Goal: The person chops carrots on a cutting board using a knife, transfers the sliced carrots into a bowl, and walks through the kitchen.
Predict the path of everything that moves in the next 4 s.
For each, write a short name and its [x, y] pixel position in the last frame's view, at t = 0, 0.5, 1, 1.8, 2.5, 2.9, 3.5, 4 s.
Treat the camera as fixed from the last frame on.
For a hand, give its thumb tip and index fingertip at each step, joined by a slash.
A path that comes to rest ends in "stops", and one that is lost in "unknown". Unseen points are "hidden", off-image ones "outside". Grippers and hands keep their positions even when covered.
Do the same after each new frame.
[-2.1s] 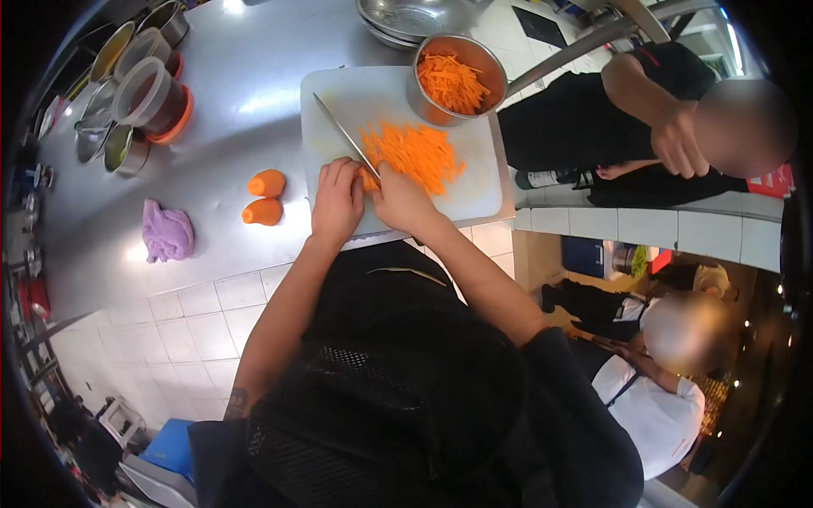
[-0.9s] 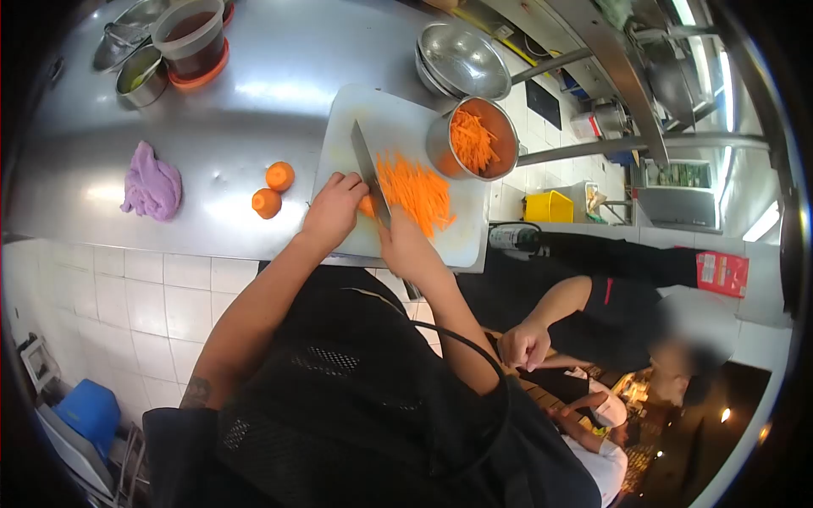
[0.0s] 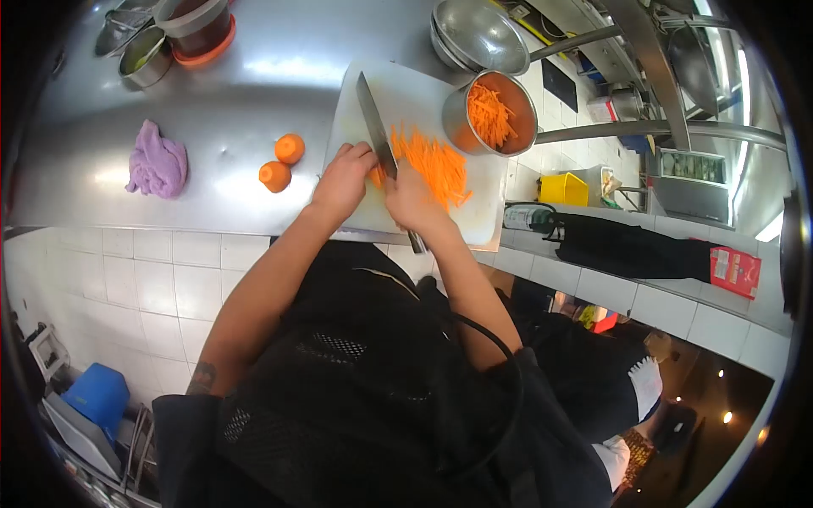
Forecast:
steel cleaver knife: [377, 130] [374, 138] [373, 141] [377, 124] [558, 103] [520, 120] [542, 138] [520, 157]
left hand: [363, 170]/[373, 163] [358, 167]/[368, 162] [353, 163]/[360, 156] [357, 167]/[368, 159] [509, 146]/[508, 108] [522, 164]/[541, 122] [543, 122]/[534, 92] [545, 136]/[549, 96]
right hand: [390, 176]/[397, 173] [385, 177]/[394, 169] [382, 189]/[387, 183] [385, 172]/[385, 171] [548, 144]/[544, 135] [545, 153]/[547, 139] [562, 172]/[566, 166] [544, 182]/[550, 167]

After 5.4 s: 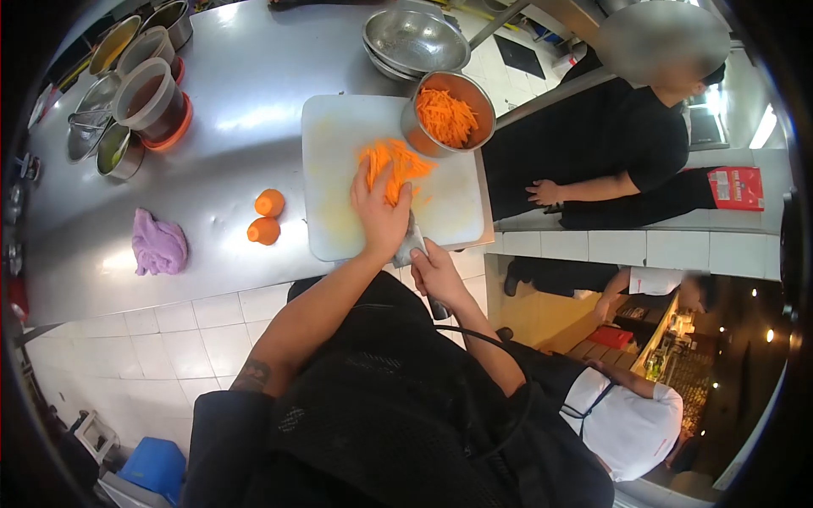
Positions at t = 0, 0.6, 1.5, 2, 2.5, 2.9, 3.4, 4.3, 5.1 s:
steel cleaver knife: [412, 239] [481, 173] [457, 189] [415, 181] [456, 239] [382, 243] [478, 186] [455, 196] [440, 190]
peeled carrot piece: [269, 203] [269, 203] [269, 203] [269, 203] [269, 203] [269, 203] [269, 203] [269, 203] [381, 203]
bunch of julienned carrot strips: [395, 168] [456, 101] [448, 119] stops
left hand: [405, 185]/[390, 161] [483, 111]/[474, 91] [394, 166]/[396, 153] [354, 206]/[346, 173] [388, 189]/[374, 162] [388, 180]/[366, 154] [483, 113]/[476, 91] [273, 169]/[252, 151] [388, 216]/[395, 200]
right hand: [412, 248]/[409, 255] [482, 189]/[484, 190] [487, 227]/[484, 208] [456, 220]/[449, 200] [466, 269]/[458, 273] [384, 248]/[376, 253] [478, 197]/[471, 200] [487, 231]/[479, 216] [471, 231]/[467, 222]

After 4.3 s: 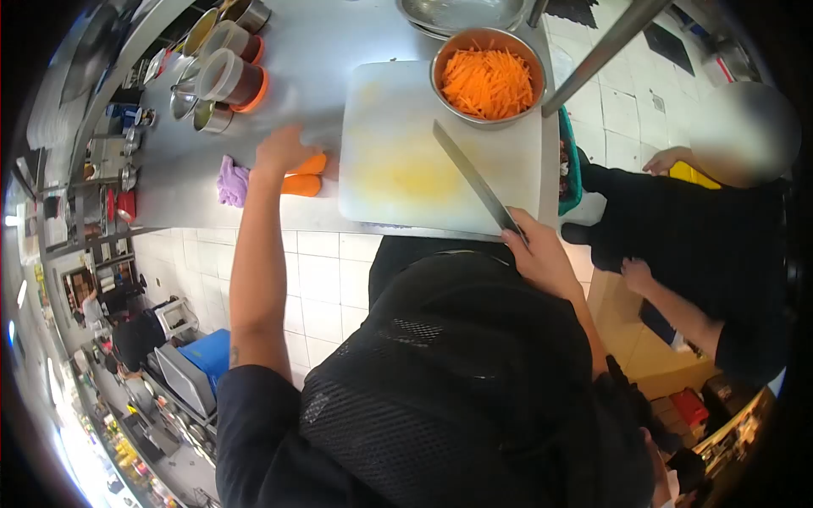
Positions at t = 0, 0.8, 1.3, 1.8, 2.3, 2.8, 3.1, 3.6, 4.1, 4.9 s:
steel cleaver knife: [475, 178] [463, 167] [414, 173] [403, 151] [402, 152] [428, 193] [400, 153] [412, 181] [405, 161] [409, 156]
peeled carrot piece: [307, 163] [397, 174] [395, 170] [398, 169] [397, 168] stops
left hand: [308, 135]/[295, 119] [404, 189]/[412, 173] [409, 181]/[408, 168] [410, 181]/[411, 169] [412, 179]/[412, 169] [410, 178]/[410, 170] [409, 178]/[410, 167] stops
right hand: [508, 229]/[507, 209] [494, 224]/[495, 212] [469, 235]/[462, 212] [449, 199]/[445, 187] [441, 206]/[439, 192] [469, 266]/[469, 241] [435, 209]/[434, 194] [447, 259]/[448, 237] [431, 217]/[438, 205] [431, 210]/[434, 196]

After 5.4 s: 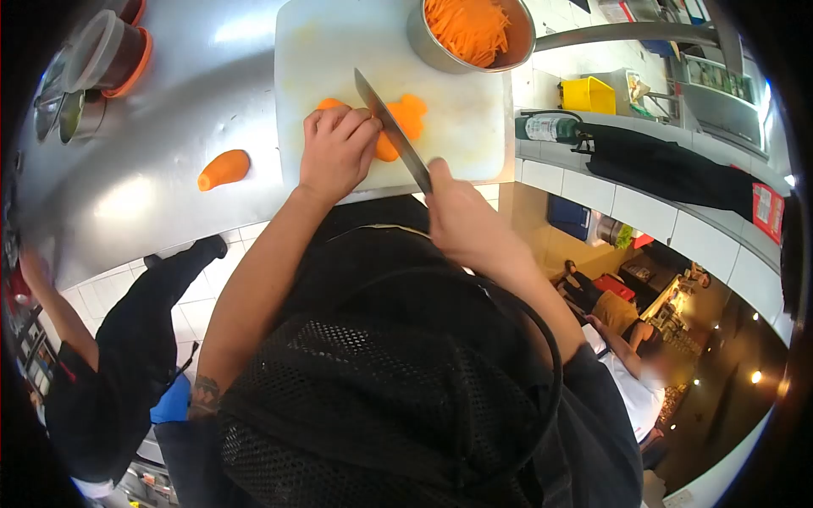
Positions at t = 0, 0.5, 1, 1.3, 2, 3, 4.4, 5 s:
steel cleaver knife: [394, 131] [376, 111] [401, 147] [368, 111] [375, 119] [373, 106] [383, 120] [371, 105]
right hand: [435, 199]/[439, 181] [401, 173]/[413, 159] [445, 225]/[451, 208] [393, 174]/[402, 165] [407, 194]/[410, 172] [394, 173]/[403, 156] [415, 199]/[418, 171] [384, 179]/[396, 161]

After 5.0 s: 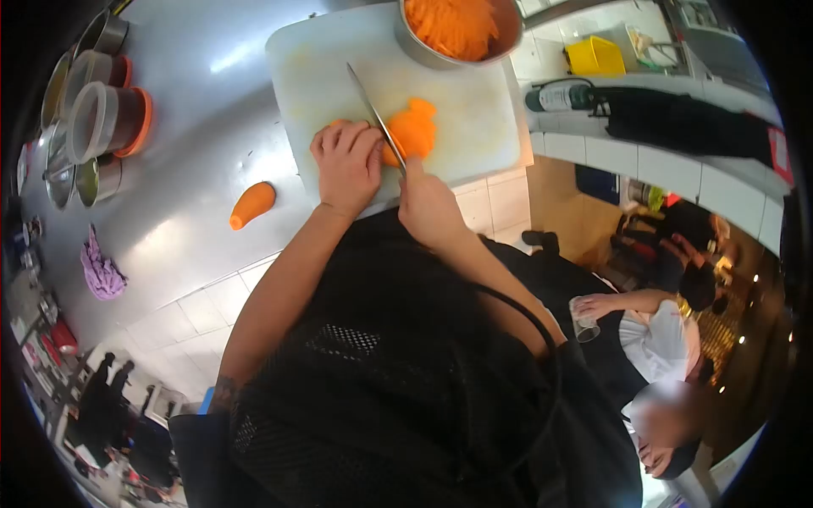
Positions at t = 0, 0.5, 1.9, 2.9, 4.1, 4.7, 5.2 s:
steel cleaver knife: [379, 118] [396, 151] [384, 130] [388, 146] [370, 121] [364, 124] [379, 144]
left hand: [379, 138]/[378, 130] [376, 140]/[377, 133] [371, 140]/[372, 133] [369, 139]/[370, 130] [364, 141]/[366, 130] stops
right hand: [406, 187]/[414, 167] [440, 222]/[443, 205] [422, 189]/[430, 172] [443, 222]/[439, 195] [411, 185]/[413, 165] [403, 185]/[404, 172] [422, 225]/[419, 200]

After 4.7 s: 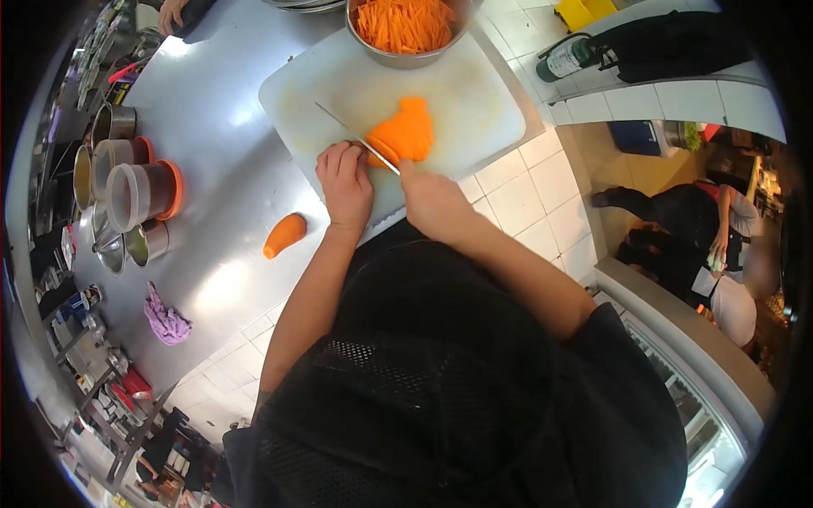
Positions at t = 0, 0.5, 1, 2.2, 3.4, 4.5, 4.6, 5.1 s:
steel cleaver knife: [361, 140] [370, 154] [362, 132] [376, 162] [364, 143] [367, 154] [371, 160] [348, 140]
right hand: [413, 186]/[412, 173] [431, 218]/[424, 195] [411, 170]/[407, 154] [447, 230]/[436, 205] [423, 189]/[416, 172] [438, 214]/[428, 191] [441, 218]/[439, 200] [406, 188]/[401, 170]

